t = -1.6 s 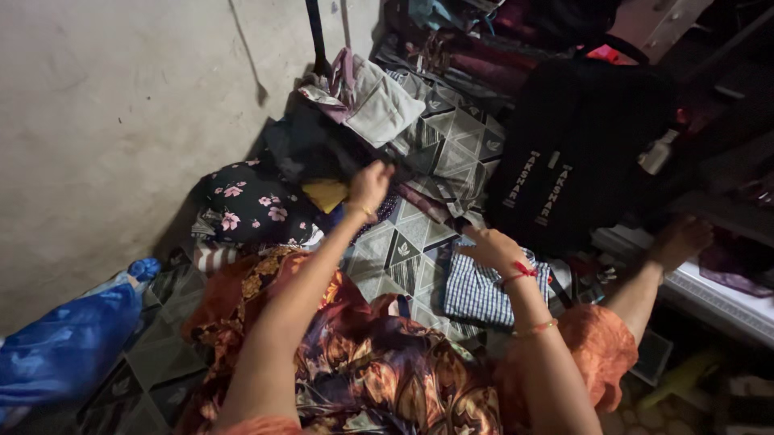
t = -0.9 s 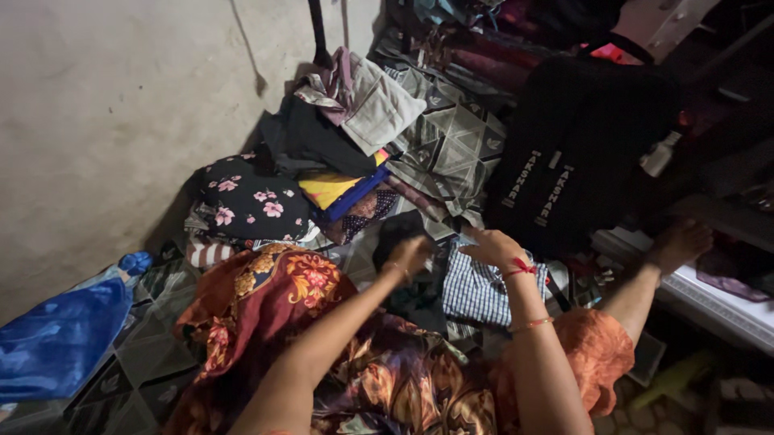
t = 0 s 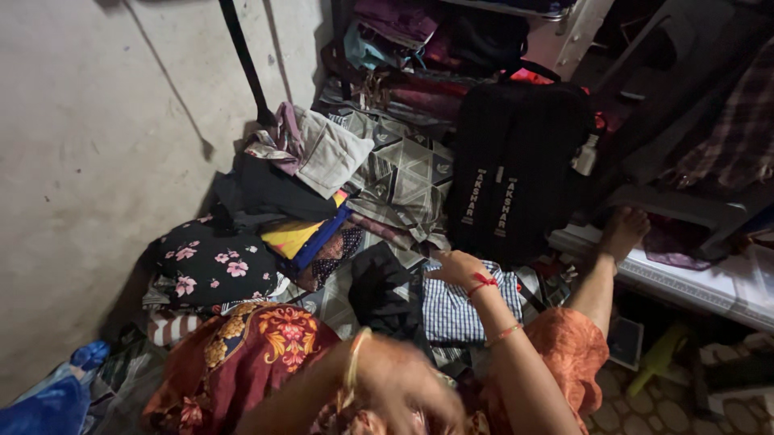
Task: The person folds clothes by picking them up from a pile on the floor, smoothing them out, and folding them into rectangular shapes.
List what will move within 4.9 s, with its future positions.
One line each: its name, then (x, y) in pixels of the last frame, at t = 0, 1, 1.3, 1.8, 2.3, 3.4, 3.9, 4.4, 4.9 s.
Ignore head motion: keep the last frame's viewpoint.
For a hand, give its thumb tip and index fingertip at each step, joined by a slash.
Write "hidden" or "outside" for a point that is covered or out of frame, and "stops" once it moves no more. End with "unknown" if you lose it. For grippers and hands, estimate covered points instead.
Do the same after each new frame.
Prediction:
black leggings: (385, 294) (417, 234) (416, 234) (410, 234) (411, 255) (419, 273) (419, 274) (427, 279) (441, 263)
left hand: (439, 353)/(449, 323) (406, 152)/(414, 166) (395, 148)/(382, 150) (378, 168)/(360, 168) (376, 196)/(364, 187) (419, 211)/(403, 213) (426, 232)/(403, 217) (442, 247)/(435, 223) (384, 282)/(382, 269)
right hand: (427, 276)/(436, 254) (465, 214)/(443, 194) (473, 201)/(461, 190) (468, 196)/(467, 194) (481, 191)/(467, 196) (419, 217)/(428, 207) (438, 212)/(429, 211) (432, 220)/(455, 216) (492, 192)/(510, 203)

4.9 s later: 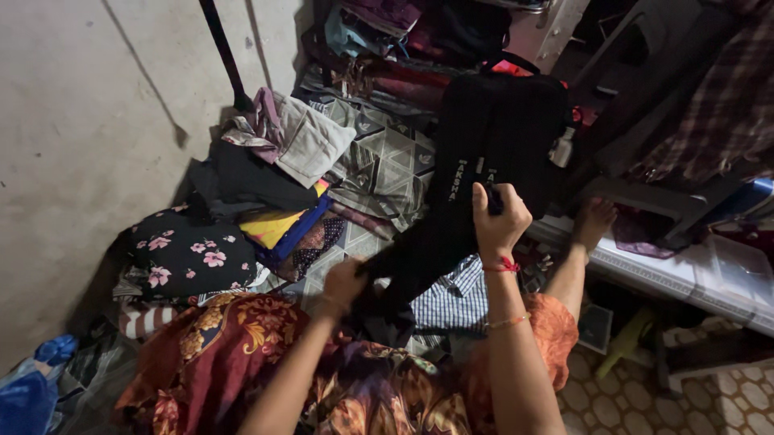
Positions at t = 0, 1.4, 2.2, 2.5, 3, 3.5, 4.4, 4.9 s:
black leggings: (423, 254) (432, 242) (404, 212) (403, 229) (429, 266) (432, 270) (440, 246) (429, 245)
left hand: (366, 272)/(365, 260) (382, 259)/(370, 248) (275, 183)/(265, 178) (285, 218)/(278, 210) (331, 287)/(325, 272) (354, 316)/(355, 297) (314, 277)/(290, 252) (255, 242)/(246, 237)
right hand: (475, 183)/(493, 195) (511, 187)/(515, 199) (564, 192)/(547, 214) (570, 191)/(551, 213) (576, 193)/(563, 220) (598, 200)/(572, 220) (606, 212)/(587, 210) (624, 209)/(597, 214)

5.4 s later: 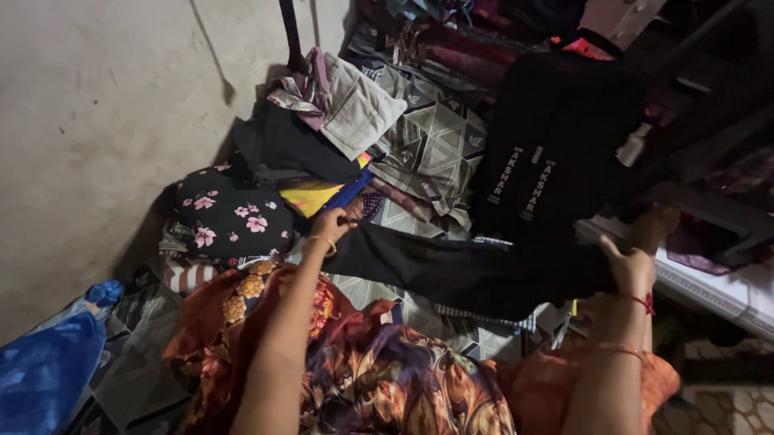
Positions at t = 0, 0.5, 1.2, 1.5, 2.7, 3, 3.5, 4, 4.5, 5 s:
black leggings: (466, 272) (466, 273) (466, 277) (468, 280) (467, 282) (429, 268) (404, 273) (397, 269) (401, 266) (439, 261)
left hand: (360, 226)/(347, 220) (358, 237)/(344, 231) (339, 209)/(331, 210) (357, 211)/(351, 205) (376, 237)/(380, 232) (357, 222)/(365, 223) (367, 242)/(353, 228) (355, 236)/(333, 223) (369, 238)/(346, 220) (366, 260)/(391, 256)
right hand: (598, 233)/(631, 246) (589, 245)/(617, 249) (619, 259)/(652, 270) (605, 256)/(629, 273) (602, 247)/(629, 260) (482, 216)/(492, 217) (451, 218)/(453, 218) (439, 256)/(458, 252) (442, 257)/(448, 258) (524, 280)/(521, 279)

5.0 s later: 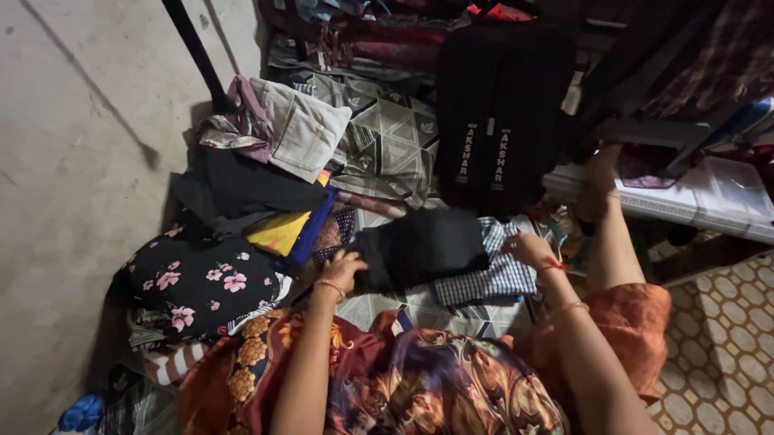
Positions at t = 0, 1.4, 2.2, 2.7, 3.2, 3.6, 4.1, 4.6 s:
black leggings: (417, 250) (421, 253) (421, 253) (379, 252) (395, 254) (451, 256) (453, 252) (446, 256)
left hand: (346, 274)/(369, 261) (372, 254)/(366, 261) (303, 240)/(301, 238) (306, 238)/(296, 234) (324, 248)/(306, 247) (424, 234)/(404, 227) (417, 240)/(402, 234) (406, 246)/(395, 247)
right hand: (501, 243)/(499, 242) (401, 240)/(413, 231) (564, 213)/(578, 209) (433, 232)/(440, 228) (494, 197)/(495, 194) (521, 196)/(522, 196) (484, 216)/(490, 217) (466, 247)/(473, 246)

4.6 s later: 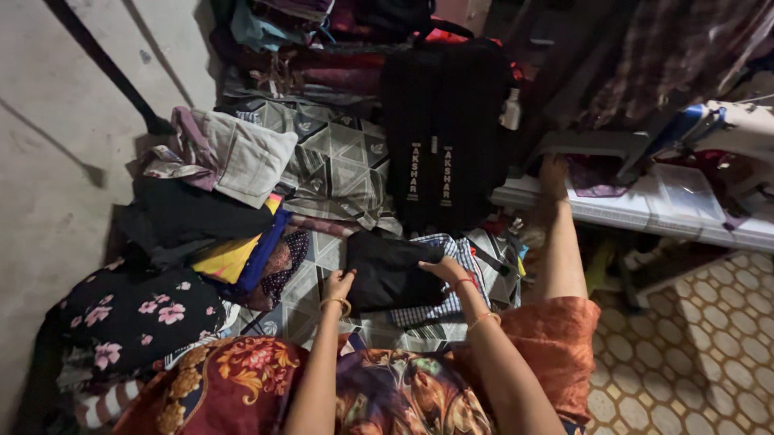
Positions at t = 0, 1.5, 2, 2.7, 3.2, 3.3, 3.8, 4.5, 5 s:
black leggings: (394, 272) (423, 277) (405, 277) (426, 285) stops
mauve shirt with printed panel: (183, 151) (183, 151) (183, 151) (183, 151) (183, 151) (183, 151) (177, 143) (377, 198) (408, 201)
left hand: (358, 264)/(350, 266) (417, 289)/(401, 252) (416, 292)/(394, 253) (320, 259)/(316, 258) (215, 173)/(214, 164) (206, 178)/(207, 170) (180, 178)/(176, 172) (321, 13)/(307, 17) (375, 49)/(388, 52)
right hand: (418, 263)/(428, 261) (423, 255)/(436, 229) (411, 273)/(422, 241) (380, 253)/(377, 219) (382, 255)/(381, 230) (383, 256)/(379, 232) (387, 249)/(381, 234) (410, 227)/(410, 213) (438, 194)/(439, 178)

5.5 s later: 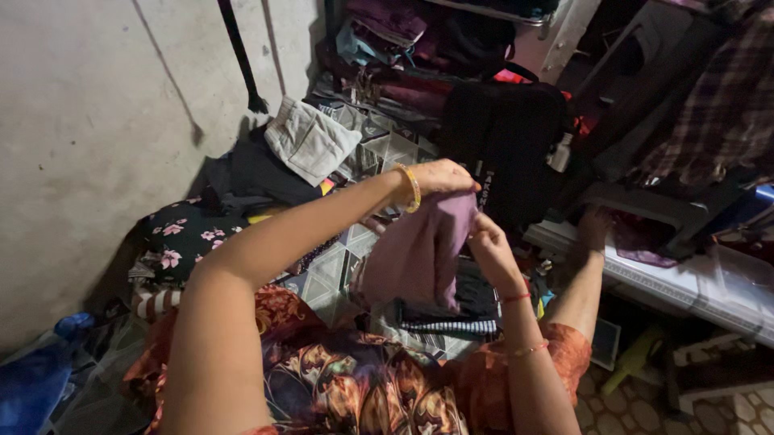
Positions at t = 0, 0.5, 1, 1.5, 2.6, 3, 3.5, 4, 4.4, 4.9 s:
mauve shirt with printed panel: (421, 251) (393, 199) (419, 182) (387, 257) (389, 280) (391, 288) (397, 290) stops
left hand: (477, 186)/(474, 195) (376, 80)/(356, 88) (244, 62)/(252, 63) (333, 150)/(323, 143) (326, 227)/(321, 223) (335, 233)/(321, 222) (347, 251)/(346, 238) (342, 250)/(334, 229) (332, 237)/(326, 222) (356, 273)/(361, 263)
right hand: (474, 230)/(461, 225) (476, 228)/(484, 220) (646, 182)/(643, 169) (512, 166)/(517, 161) (449, 261)/(461, 256) (454, 262)/(461, 275) (474, 260)/(483, 263) (473, 271)/(487, 279) (469, 307)/(485, 313) (473, 295)/(471, 288)

